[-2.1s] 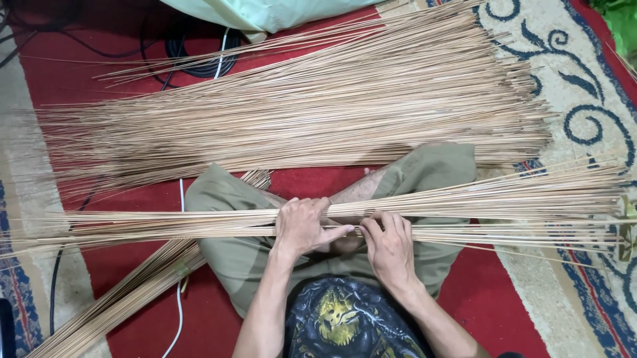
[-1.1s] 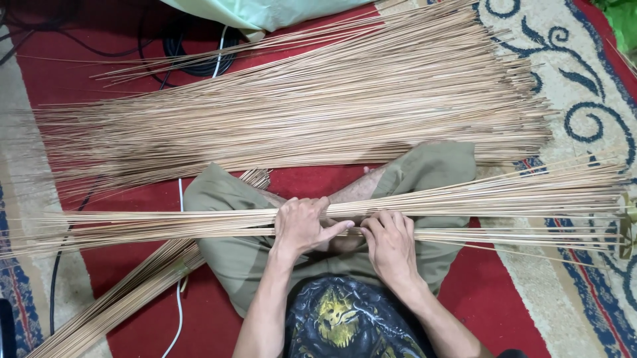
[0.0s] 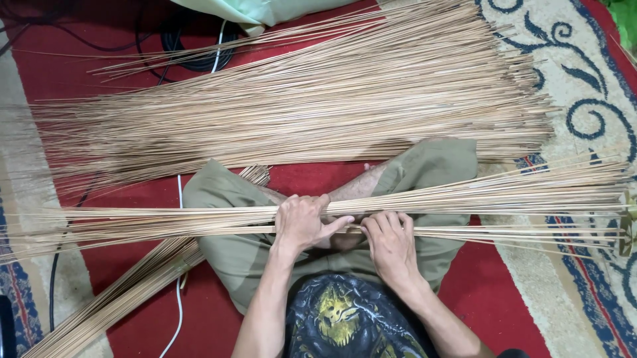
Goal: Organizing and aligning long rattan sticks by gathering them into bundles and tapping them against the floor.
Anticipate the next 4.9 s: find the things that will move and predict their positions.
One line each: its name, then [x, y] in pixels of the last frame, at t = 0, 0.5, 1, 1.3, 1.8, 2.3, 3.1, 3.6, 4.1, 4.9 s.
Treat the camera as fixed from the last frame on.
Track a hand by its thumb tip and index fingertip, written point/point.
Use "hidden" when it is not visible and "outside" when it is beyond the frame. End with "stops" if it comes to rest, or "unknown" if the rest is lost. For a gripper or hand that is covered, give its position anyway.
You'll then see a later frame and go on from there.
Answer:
right hand: [359, 227]/[362, 225] [360, 218]/[366, 217] [360, 229]/[364, 228] [361, 227]/[363, 227] [363, 220]/[369, 214] [362, 230]/[364, 229] [361, 231]/[363, 227] [362, 232]/[364, 231] [362, 219]/[368, 220] [362, 224]/[369, 224]

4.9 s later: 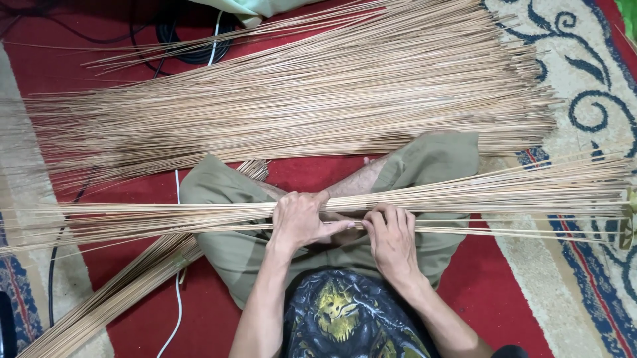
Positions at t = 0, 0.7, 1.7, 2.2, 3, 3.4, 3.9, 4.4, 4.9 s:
bundle of long rattan sticks: [333, 205] [333, 204] [334, 206] [335, 205] [335, 205] [335, 207] [321, 195] [307, 137] [304, 136]
left hand: [350, 226]/[322, 209] [346, 215]/[318, 209] [344, 217]/[320, 211] [354, 233]/[323, 211] [355, 231]/[322, 213] [338, 222]/[320, 216] [307, 200]/[298, 195] [285, 146]/[291, 130] [283, 150]/[287, 143]
right hand: [360, 220]/[368, 220] [360, 224]/[364, 220] [359, 223]/[362, 223] [359, 225]/[361, 223] [359, 226]/[362, 225] [360, 213]/[365, 217] [398, 198]/[389, 186] [381, 132]/[377, 126] [373, 124]/[365, 128]

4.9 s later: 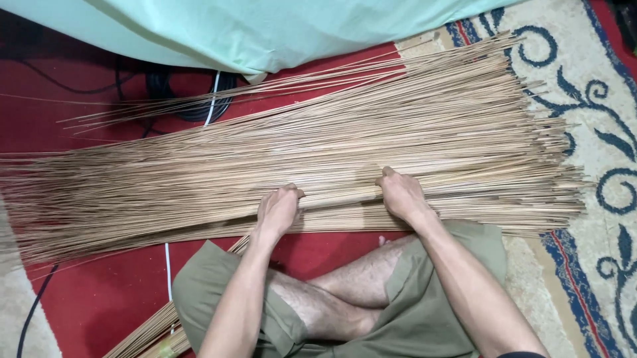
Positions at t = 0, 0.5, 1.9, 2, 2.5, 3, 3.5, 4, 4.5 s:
bundle of long rattan sticks: [318, 197] [324, 198] [293, 270] [279, 263] [166, 298] [162, 136] [413, 75] [336, 80] [322, 101]
left hand: [296, 211]/[300, 203] [302, 208]/[301, 199] [333, 321]/[309, 325] [358, 348]/[339, 331] [289, 256]/[318, 295] [340, 289]/[335, 346] [380, 255]/[347, 296] [369, 280]/[346, 325] [364, 292]/[339, 327]
right hand: [392, 190]/[383, 192] [407, 195]/[393, 191] [453, 286]/[453, 281] [451, 282]/[445, 273] [374, 241]/[379, 240] [312, 268]/[312, 263] [305, 265]/[306, 262] [344, 245]/[343, 244] [351, 253]/[352, 252]

